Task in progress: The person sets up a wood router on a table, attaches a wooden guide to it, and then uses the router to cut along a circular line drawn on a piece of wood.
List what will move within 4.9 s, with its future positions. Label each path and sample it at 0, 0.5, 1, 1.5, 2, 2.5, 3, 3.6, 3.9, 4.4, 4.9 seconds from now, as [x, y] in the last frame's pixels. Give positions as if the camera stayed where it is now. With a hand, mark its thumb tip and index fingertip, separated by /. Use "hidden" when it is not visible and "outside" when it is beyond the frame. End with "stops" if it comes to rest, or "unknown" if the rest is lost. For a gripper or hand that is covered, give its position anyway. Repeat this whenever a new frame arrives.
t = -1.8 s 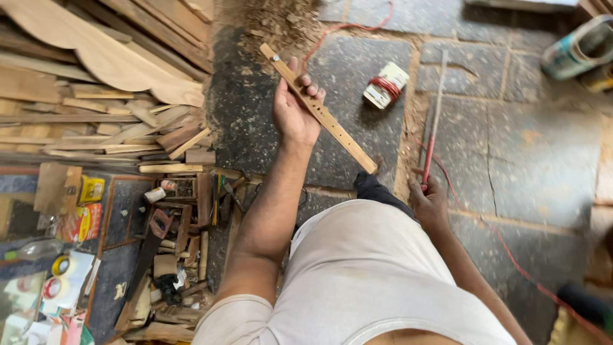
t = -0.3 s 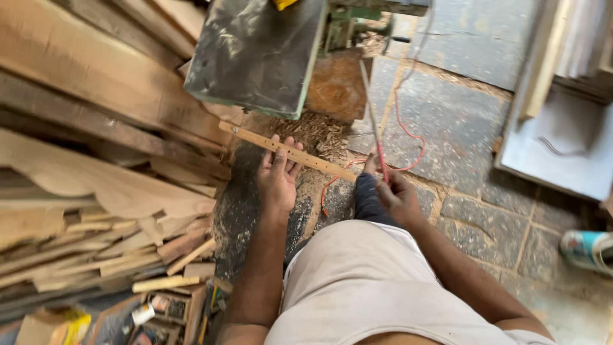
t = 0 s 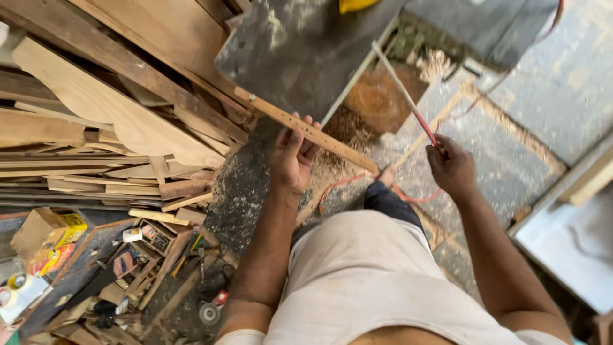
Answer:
wooden guide strip with holes: [306, 130] [328, 110] [321, 104] [327, 111] [335, 68] [322, 35] [381, 24] [429, 52] [443, 50] [438, 45] [431, 53]
long red-handled screwdriver: [414, 107] [445, 15] [461, 6] outside stops
small metal bolt: [251, 97] hidden hidden hidden hidden hidden [343, 48] hidden hidden hidden hidden
left hand: [297, 131]/[297, 117] [317, 108]/[313, 103] [305, 112]/[303, 109] [317, 114]/[311, 113] [327, 69]/[329, 55] [334, 43]/[333, 23] [344, 74]/[333, 66] [369, 62]/[380, 63] [390, 59]/[390, 54] [396, 52]/[389, 54] [374, 54]/[388, 68]
right hand: [433, 147]/[436, 137] [471, 36]/[472, 33] [482, 19]/outside [405, 118]/[391, 119] [407, 107]/[394, 91] [380, 26]/outside [361, 45]/[341, 12] [407, 59]/[398, 29] [418, 58]/[410, 25] [416, 56]/[405, 24] [411, 58]/[399, 26]

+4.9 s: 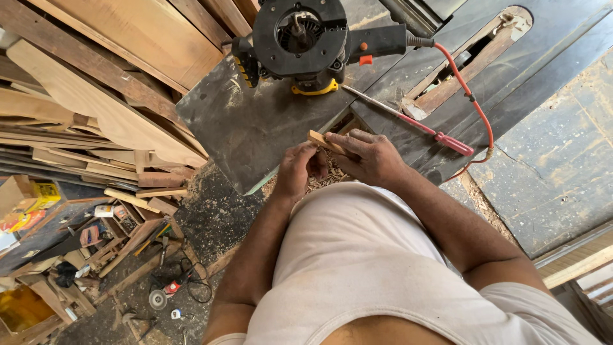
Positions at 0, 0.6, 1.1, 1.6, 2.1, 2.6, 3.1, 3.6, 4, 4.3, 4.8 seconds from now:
wooden guide strip with holes: [358, 160] [358, 157] [352, 122] [348, 120] [369, 113] [372, 153] [364, 159] [354, 166] [356, 169] [361, 167] [373, 162]
small metal bolt: hidden [330, 135] [294, 100] [292, 95] [311, 90] [335, 135] hidden hidden hidden hidden hidden
left hand: [311, 144]/[324, 158] [315, 136]/[327, 142] [285, 100]/[295, 109] [297, 109]/[295, 109] [298, 100]/[314, 105] [326, 143]/[331, 144] [320, 166]/[320, 161] [315, 169]/[318, 169] [306, 172]/[314, 172] [312, 168]/[319, 168] [327, 163]/[331, 161]
right hand: [337, 162]/[329, 133] [350, 149]/[335, 126] [371, 132]/[363, 116] [373, 143]/[369, 120] [398, 134]/[392, 114] [368, 168]/[361, 119] [345, 170]/[327, 143] [342, 172]/[321, 147] [344, 173]/[326, 150] [351, 169]/[332, 146] [359, 165]/[340, 139]

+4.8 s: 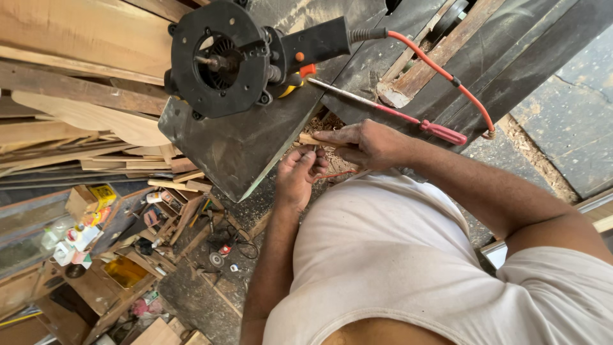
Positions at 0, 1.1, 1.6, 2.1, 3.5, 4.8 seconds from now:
wooden guide strip with holes: [358, 148] [358, 44] [332, 2] [373, 88] [394, 79] [402, 38]
small metal bolt: hidden hidden hidden [323, 88] hidden [301, 40]
left hand: [311, 154]/[316, 149] [329, 101]/[338, 90] [325, 58]/[332, 48] [325, 101]/[328, 88] [319, 78]/[329, 81] [308, 91]/[312, 72]
right hand: [339, 158]/[313, 134] [327, 64]/[304, 37] [313, 22]/outside [345, 94]/[327, 69] [405, 92]/[394, 67] [407, 54]/[395, 27]

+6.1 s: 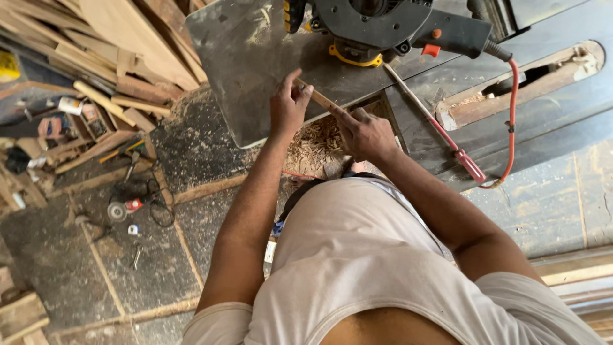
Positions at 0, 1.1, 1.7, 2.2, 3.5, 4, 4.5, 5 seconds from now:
wooden guide strip with holes: [340, 113] [414, 124] [484, 71] [465, 38] [437, 58] [510, 43] [483, 51] [454, 43]
black and yellow wood router: [369, 19] [369, 19] [369, 19] [369, 19] outside outside stops
small metal bolt: hidden hidden hidden hidden hidden hidden [385, 33] [373, 37]
left hand: [309, 87]/[299, 72] [348, 107]/[351, 107] [340, 134]/[337, 134] [336, 137]/[334, 134] outside [340, 65]/[341, 59] [384, 41]/[385, 45] [372, 44]/[372, 45]
right hand: [342, 126]/[334, 104] [410, 129]/[411, 115] [482, 84]/[488, 67] [463, 45]/[463, 26] [427, 75]/[438, 56] [490, 74]/[494, 77] [469, 76]/[473, 70] [446, 66]/[452, 49]

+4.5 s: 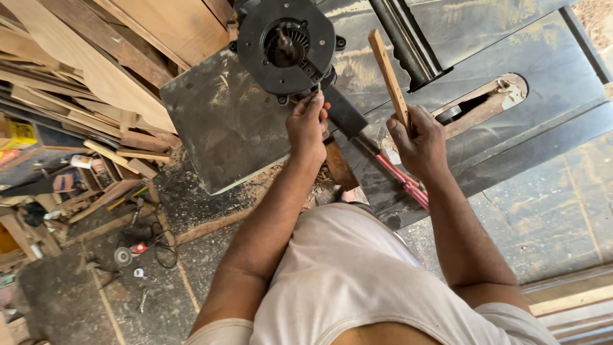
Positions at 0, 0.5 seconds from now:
wooden guide strip with holes: [397, 99] [376, 92]
right hand: [388, 120]/[396, 114] [372, 112]/[378, 96]

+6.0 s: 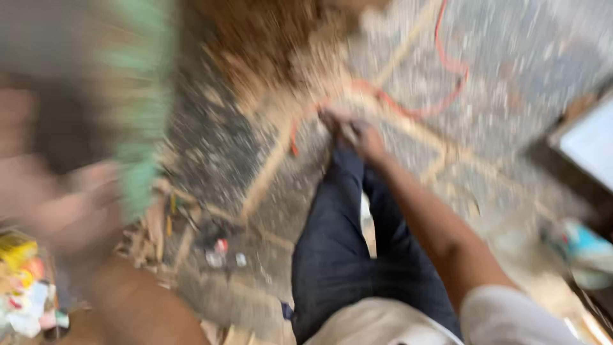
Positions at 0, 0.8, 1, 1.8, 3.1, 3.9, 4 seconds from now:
right hand: [337, 121]/[338, 125] [369, 87]/[356, 81] [388, 66]/[373, 58] outside unknown

